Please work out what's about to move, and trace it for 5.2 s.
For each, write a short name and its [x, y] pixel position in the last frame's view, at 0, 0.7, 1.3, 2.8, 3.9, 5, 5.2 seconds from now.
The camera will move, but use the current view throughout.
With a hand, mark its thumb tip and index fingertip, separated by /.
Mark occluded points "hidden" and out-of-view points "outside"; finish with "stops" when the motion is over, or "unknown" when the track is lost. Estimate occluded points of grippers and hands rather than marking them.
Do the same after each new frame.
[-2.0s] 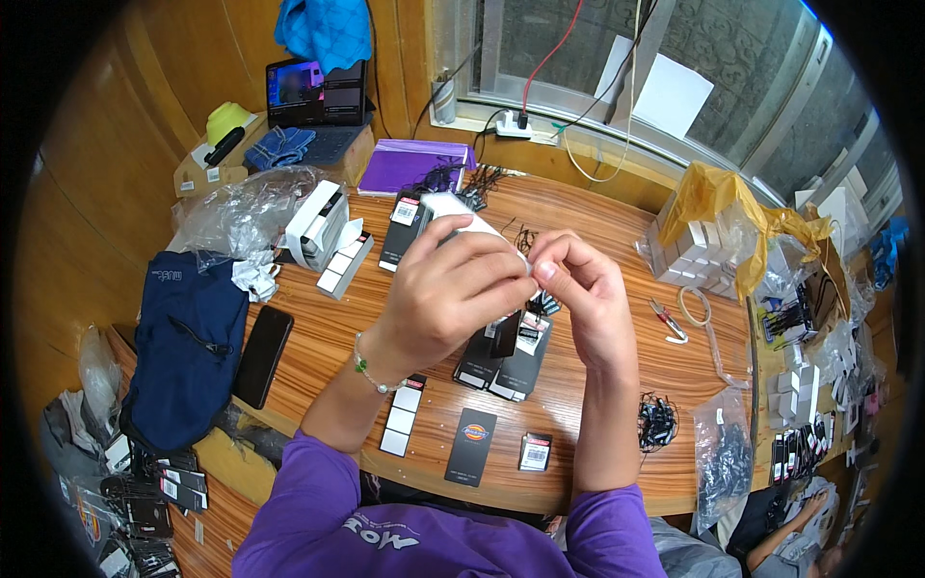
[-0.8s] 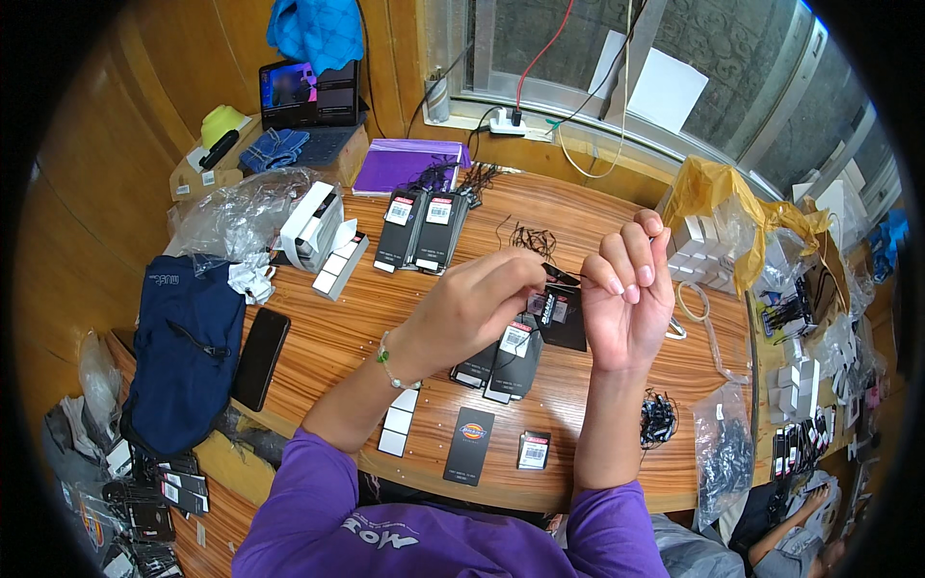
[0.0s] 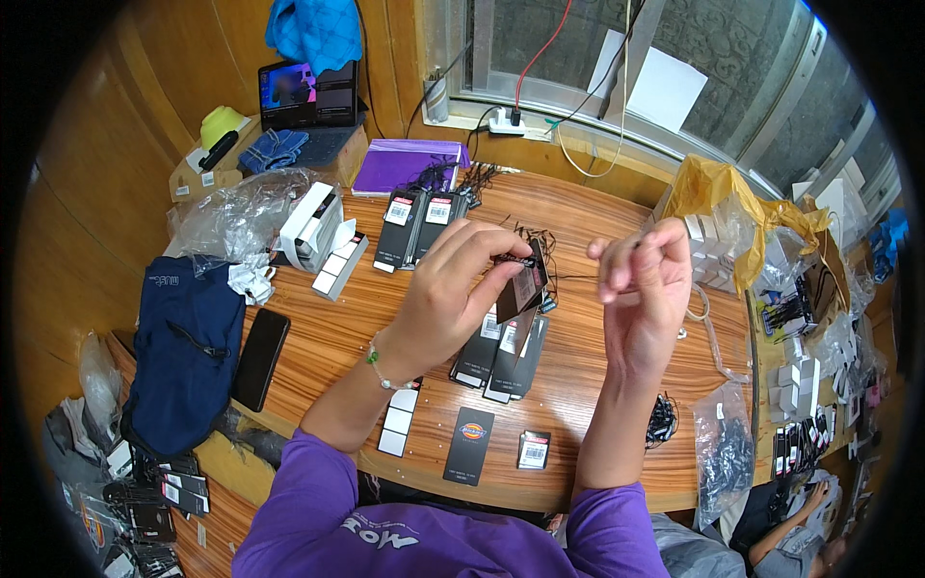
strung bundle of black hang tags: [522, 293] [529, 325] [516, 310] [490, 357] [504, 349] [512, 292] [505, 286]
left hand: [511, 269]/[519, 253] [504, 271]/[506, 250] [505, 275]/[509, 249] [498, 298]/[503, 274] [501, 292]/[504, 269] [518, 274]/[509, 229] [513, 270]/[506, 229]
right hand: [645, 248]/[645, 241] [570, 258]/[582, 232] [539, 276]/[553, 251] [538, 292]/[520, 268] [542, 286]/[518, 262] [574, 216]/[541, 247] [575, 215]/[539, 218]

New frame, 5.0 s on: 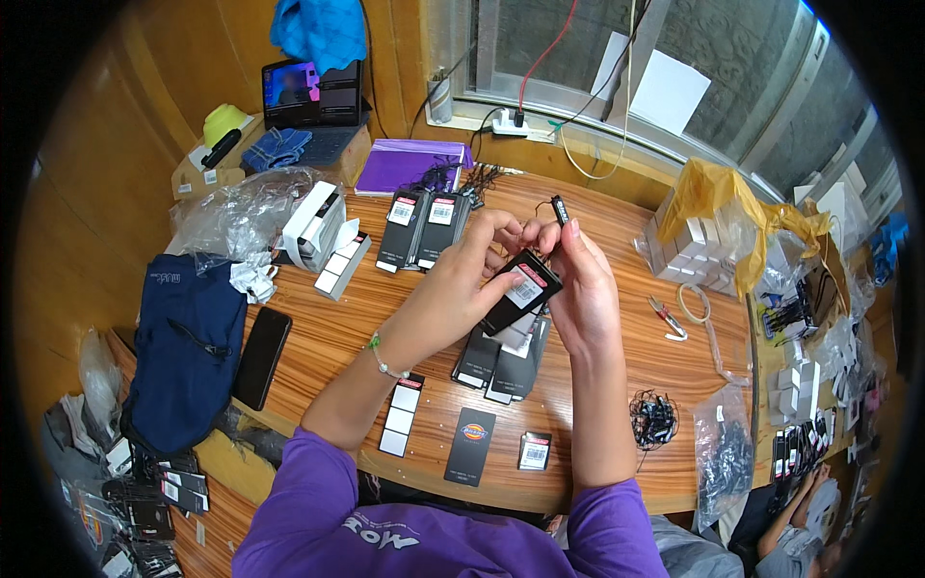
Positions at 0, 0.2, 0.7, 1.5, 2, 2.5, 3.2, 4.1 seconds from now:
strung bundle of black hang tags: [517, 293] [510, 287] [468, 322] [479, 339] [484, 342] stops
left hand: [523, 276]/[515, 230] [518, 271]/[511, 230] [476, 297]/[488, 274] [482, 313]/[483, 288] [489, 347]/[497, 297] [493, 406]/[516, 344] [490, 361]/[504, 314] [476, 374]/[480, 337]
right hand: [579, 218]/[546, 249] [580, 217]/[544, 220] [554, 214]/[531, 213] [511, 245]/[522, 248] [531, 338]/[539, 314] [539, 327]/[546, 307] [514, 360]/[530, 317] [553, 371]/[556, 344]

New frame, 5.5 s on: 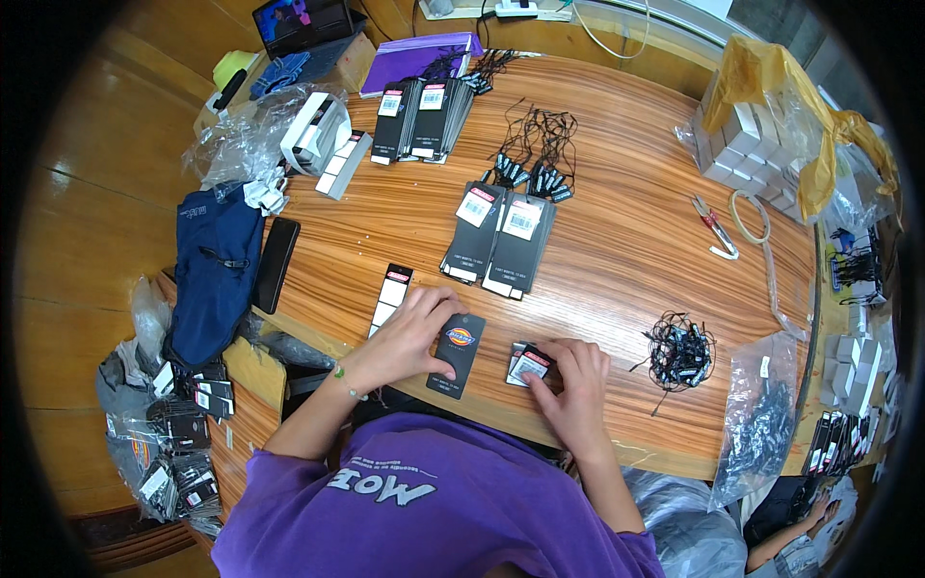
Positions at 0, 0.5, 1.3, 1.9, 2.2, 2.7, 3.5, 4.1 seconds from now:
black Dickies logo tag: [455, 354] [455, 346] [449, 344] [421, 334] [421, 332] [458, 344] [493, 337] [490, 355]
small barcode tag: [530, 366] [543, 367] [553, 366] [562, 364] [562, 364] [557, 368] [499, 326] [496, 344]
left hand: [450, 374]/[463, 311] [450, 370]/[467, 303] [455, 325]/[462, 300] [433, 296]/[450, 280] [430, 296]/[449, 278] [465, 317]/[469, 286] [485, 324]/[480, 290] [482, 339]/[479, 304]
right hand: [533, 373]/[543, 349] [540, 373]/[552, 356] [551, 369]/[563, 352] [564, 364]/[574, 348] [563, 365]/[573, 349] [556, 370]/[570, 352] [671, 399]/[670, 395] [693, 378]/[696, 374]

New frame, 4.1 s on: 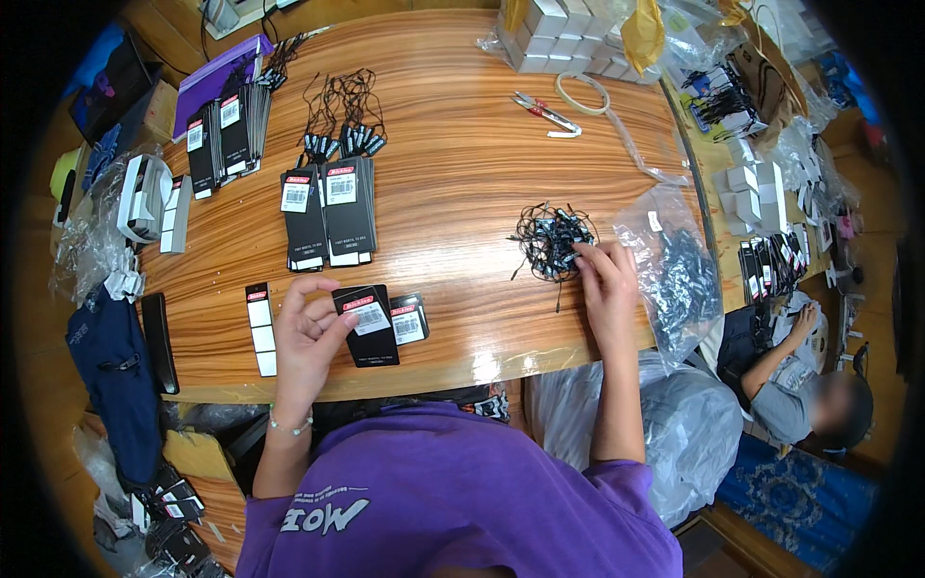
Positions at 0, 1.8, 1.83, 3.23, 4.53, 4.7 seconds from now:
black Dickies logo tag: [367, 328] [316, 249] [299, 210] [236, 83] stops
small barcode tag: [366, 315] [320, 222] [300, 189] hidden hidden hidden
black string tag fastener: [567, 264] [332, 120] [311, 109] [259, 108] hidden hidden
left hand: [351, 316]/[333, 284] [309, 225]/[313, 196] [296, 203]/[297, 174] [236, 100]/[231, 71] [240, 109]/[231, 83] [236, 113]/[228, 85]
right hand: [583, 262]/[585, 257] [383, 72]/[376, 68] [372, 53]/[359, 53] [262, 94]/[280, 99] [257, 79]/[269, 117] [255, 74]/[266, 116]

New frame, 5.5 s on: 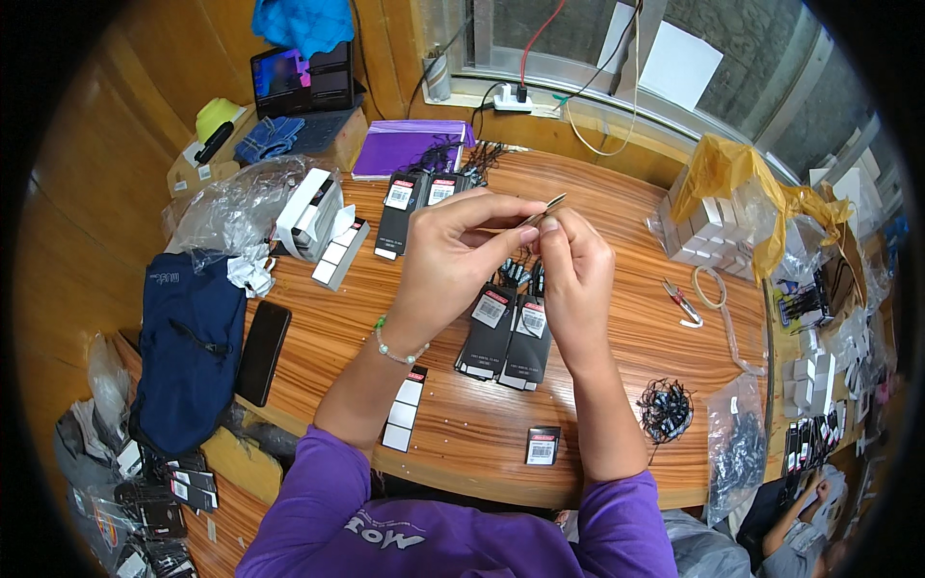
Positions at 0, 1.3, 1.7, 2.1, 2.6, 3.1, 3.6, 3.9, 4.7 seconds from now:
black Dickies logo tag: [538, 215] [530, 282] [618, 319] [604, 352] [592, 339] [580, 328] [568, 316] [521, 325] [481, 323]
small barcode tag: hidden [535, 268] [575, 303] [615, 340] hidden hidden hidden [528, 316] hidden
black string tag fastener: hidden [590, 234] [656, 301] [661, 322] [620, 311] [580, 301] [543, 293] [517, 284] [514, 271]
narrow tag with white panels: [405, 409] [405, 409] [405, 409] [401, 403] [448, 303] [518, 275] [555, 235] [547, 238] [533, 236]
left hand: [531, 234]/[538, 204] [540, 251]/[551, 227] [435, 354]/[436, 296] [410, 408]/[412, 359] [438, 287]/[430, 264] [525, 256]/[523, 233] [539, 265]/[539, 240] [524, 263]/[519, 246] [504, 249]/[507, 232]
right hand: [545, 223]/[544, 248] [686, 200]/[673, 194] [770, 249]/[754, 232] [773, 258]/[753, 245] [551, 286]/[559, 284] [560, 252]/[569, 255] [563, 242]/[563, 247] [546, 243]/[546, 248] [527, 244]/[530, 233]

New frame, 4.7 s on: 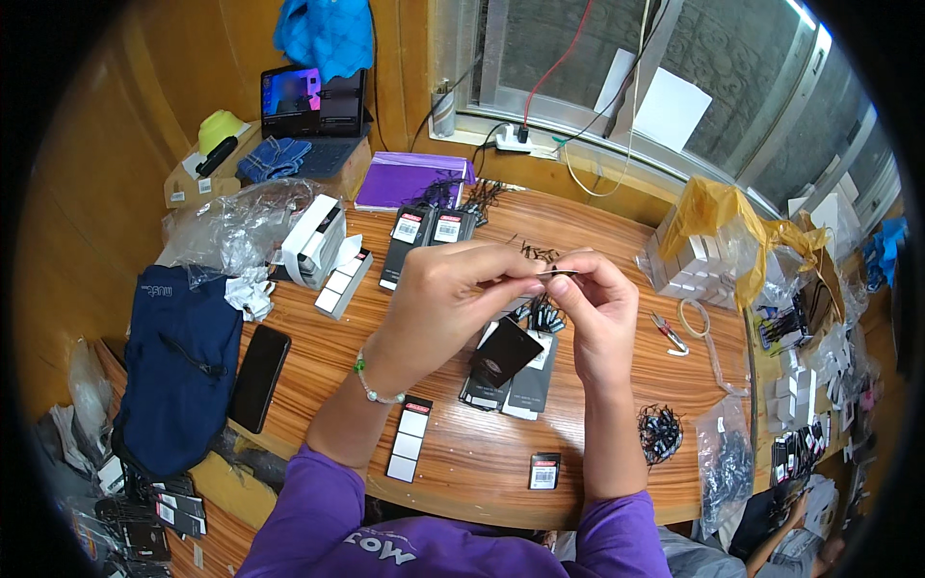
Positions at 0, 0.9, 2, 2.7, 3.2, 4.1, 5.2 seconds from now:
black Dickies logo tag: [504, 354] [524, 392] [559, 321] [549, 308] [559, 302] [556, 359] [536, 362]
small barcode tag: hidden hidden hidden [572, 297] [566, 304] [555, 343] hidden
black string tag fastener: [535, 306] [551, 327] [599, 281] [604, 289] [599, 299] [553, 292] [550, 276]
narrow tag with white panels: [549, 275] [565, 321] hidden hidden hidden hidden [532, 362]
left hand: [528, 287]/[531, 271] [525, 315]/[539, 302] [575, 326]/[573, 285] [565, 321]/[554, 291] [569, 299]/[557, 283] [553, 282]/[535, 282] [546, 266]/[528, 263]
right hand: [548, 282]/[550, 273] [566, 310]/[565, 313] [678, 257]/[669, 249] [708, 266]/[703, 258] [700, 267]/[690, 257] [565, 290]/[582, 269] [561, 281]/[541, 314]

